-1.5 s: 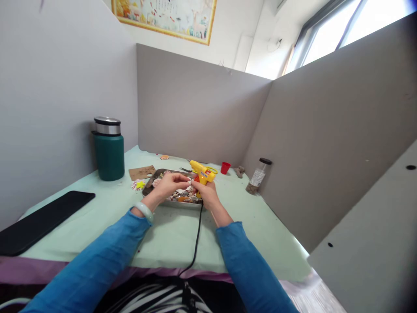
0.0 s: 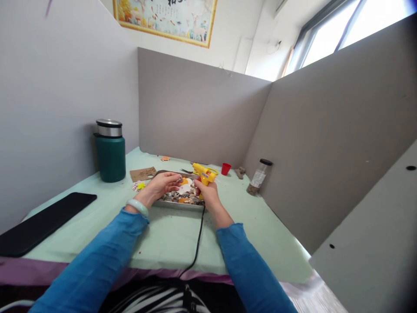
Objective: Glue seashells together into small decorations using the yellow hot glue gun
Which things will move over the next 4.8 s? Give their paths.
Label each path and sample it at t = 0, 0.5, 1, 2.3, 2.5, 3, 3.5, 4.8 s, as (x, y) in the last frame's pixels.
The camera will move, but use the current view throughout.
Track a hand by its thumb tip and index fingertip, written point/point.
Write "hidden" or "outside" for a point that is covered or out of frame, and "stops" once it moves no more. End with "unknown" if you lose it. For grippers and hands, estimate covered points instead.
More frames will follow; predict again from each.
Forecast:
small white seashell piece: (180, 178) hidden hidden (190, 183) stops
left hand: (183, 176)/(180, 177) (179, 182)/(178, 179) (176, 187)/(169, 190) (193, 184)/(193, 183) (196, 187)/(195, 184) (196, 185)/(195, 186) (195, 185)/(193, 183) (190, 185)/(191, 183)

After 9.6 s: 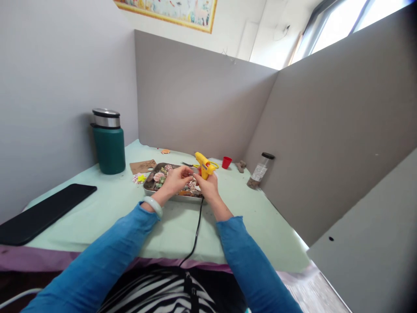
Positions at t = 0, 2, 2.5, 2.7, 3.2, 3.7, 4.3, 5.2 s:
small white seashell piece: (193, 173) (190, 174) (184, 170) (184, 169) (181, 166) stops
left hand: (192, 178)/(192, 175) (192, 181)/(191, 182) (189, 170)/(185, 170) (186, 170)/(183, 168) (183, 167)/(181, 165) stops
right hand: (194, 174)/(197, 170) (192, 176)/(195, 173) (197, 169)/(196, 175) (201, 168)/(197, 175) (197, 173)/(196, 179) stops

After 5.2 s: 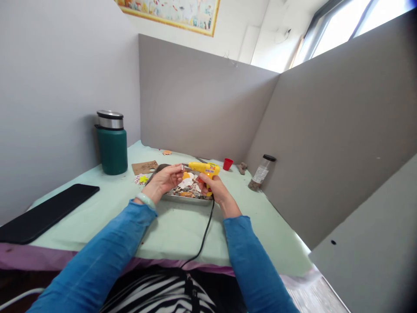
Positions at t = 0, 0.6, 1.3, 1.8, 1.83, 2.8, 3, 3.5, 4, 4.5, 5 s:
yellow hot glue gun: (207, 170) (208, 169) (207, 169) (206, 169) (206, 169) (209, 168) (209, 168) (193, 175) (208, 166) stops
small white seashell piece: (182, 167) (183, 167) (182, 167) (182, 167) (182, 167) (184, 167) (187, 170) (181, 167) (189, 171) stops
left hand: (184, 168)/(182, 167) (185, 169)/(182, 168) (184, 169)/(181, 168) (184, 169)/(181, 168) (184, 169)/(181, 168) (186, 169)/(183, 170) (189, 172)/(186, 172) (182, 167)/(179, 168) (193, 173)/(188, 175) (193, 170)/(188, 173) (193, 169)/(188, 171)
right hand: (200, 174)/(198, 180) (200, 174)/(198, 180) (200, 174)/(198, 181) (199, 175)/(198, 182) (199, 175)/(198, 181) (201, 172)/(200, 177) (198, 176)/(200, 174) (193, 185)/(195, 178) (196, 175)/(199, 171) (194, 172)/(198, 169) (192, 171)/(195, 170)

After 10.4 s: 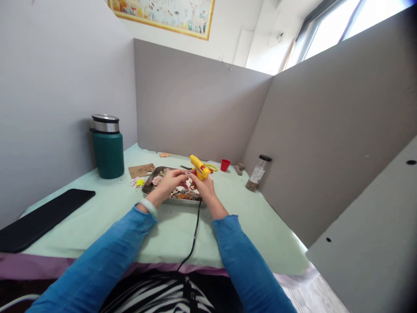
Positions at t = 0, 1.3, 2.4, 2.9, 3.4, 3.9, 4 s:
left hand: (191, 176)/(192, 175) (188, 175)/(185, 176) (185, 176)/(186, 176) (186, 176)/(188, 177) (188, 176)/(187, 177) (188, 176)/(184, 174) (189, 176)/(185, 173)

